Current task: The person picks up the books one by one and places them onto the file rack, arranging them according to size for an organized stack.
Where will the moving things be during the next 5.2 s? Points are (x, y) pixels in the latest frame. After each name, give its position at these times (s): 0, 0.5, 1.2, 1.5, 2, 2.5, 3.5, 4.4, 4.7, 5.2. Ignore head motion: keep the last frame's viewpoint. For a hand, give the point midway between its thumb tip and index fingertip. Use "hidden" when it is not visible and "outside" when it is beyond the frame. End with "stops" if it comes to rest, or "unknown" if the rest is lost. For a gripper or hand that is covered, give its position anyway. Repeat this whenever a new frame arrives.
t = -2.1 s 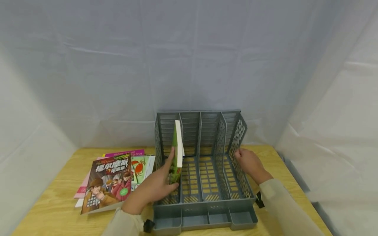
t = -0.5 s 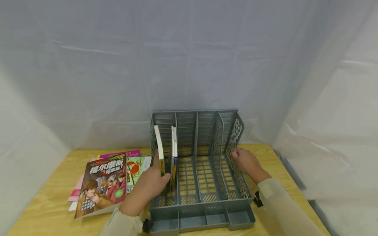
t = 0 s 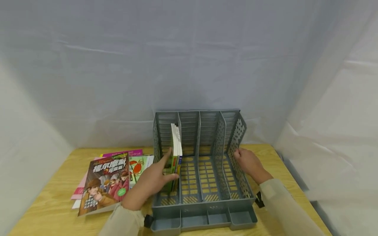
left hand: (172, 159) (169, 164) (153, 171) (153, 171) (145, 169) unknown

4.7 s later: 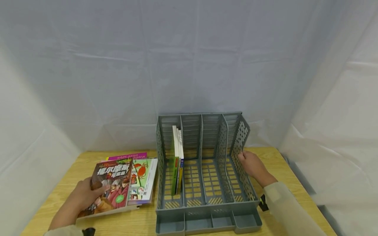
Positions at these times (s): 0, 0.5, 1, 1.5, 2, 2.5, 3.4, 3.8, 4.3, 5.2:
dark red illustrated book: (108, 187) (105, 186) (96, 182) (85, 156) (118, 160) (116, 162) (112, 163) (110, 164) (111, 164) (113, 164)
left hand: (101, 180) (95, 179) (88, 180) (81, 152) (117, 163) (112, 168) (109, 171) (109, 171) (109, 172) (111, 173)

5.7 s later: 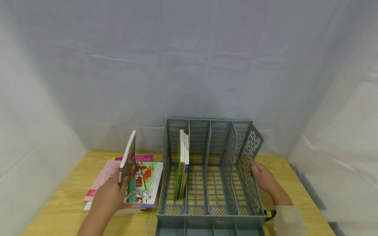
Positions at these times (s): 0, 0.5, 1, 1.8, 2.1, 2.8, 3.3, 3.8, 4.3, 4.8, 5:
dark red illustrated book: (128, 165) (126, 165) (151, 164) (183, 163) (181, 161) (179, 166) stops
left hand: (123, 171) (132, 163) unknown
right hand: (242, 161) (243, 165) (243, 164) (243, 166) (244, 166) (243, 166) (242, 165) (246, 168) stops

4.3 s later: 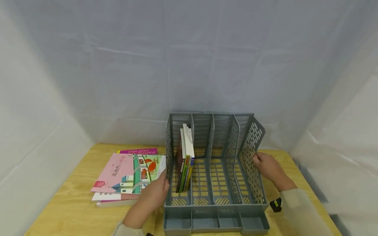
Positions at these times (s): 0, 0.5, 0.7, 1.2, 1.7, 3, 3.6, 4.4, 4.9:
pink picture book with a crab: (132, 173) (132, 173) (132, 173) (132, 173) (132, 173) (122, 159) (132, 152) (135, 152) (141, 151)
left hand: (164, 171) (163, 170) (163, 170) (164, 170) (142, 163) (93, 150) (117, 149) (132, 162) (134, 159)

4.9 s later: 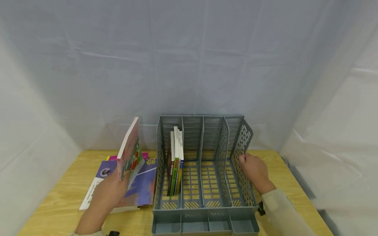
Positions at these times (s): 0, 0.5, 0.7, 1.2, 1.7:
pink picture book with a crab: (131, 156) (143, 155) (146, 156) (112, 154) (115, 162)
left hand: (124, 164) (135, 169) (137, 171) (120, 164) (148, 154)

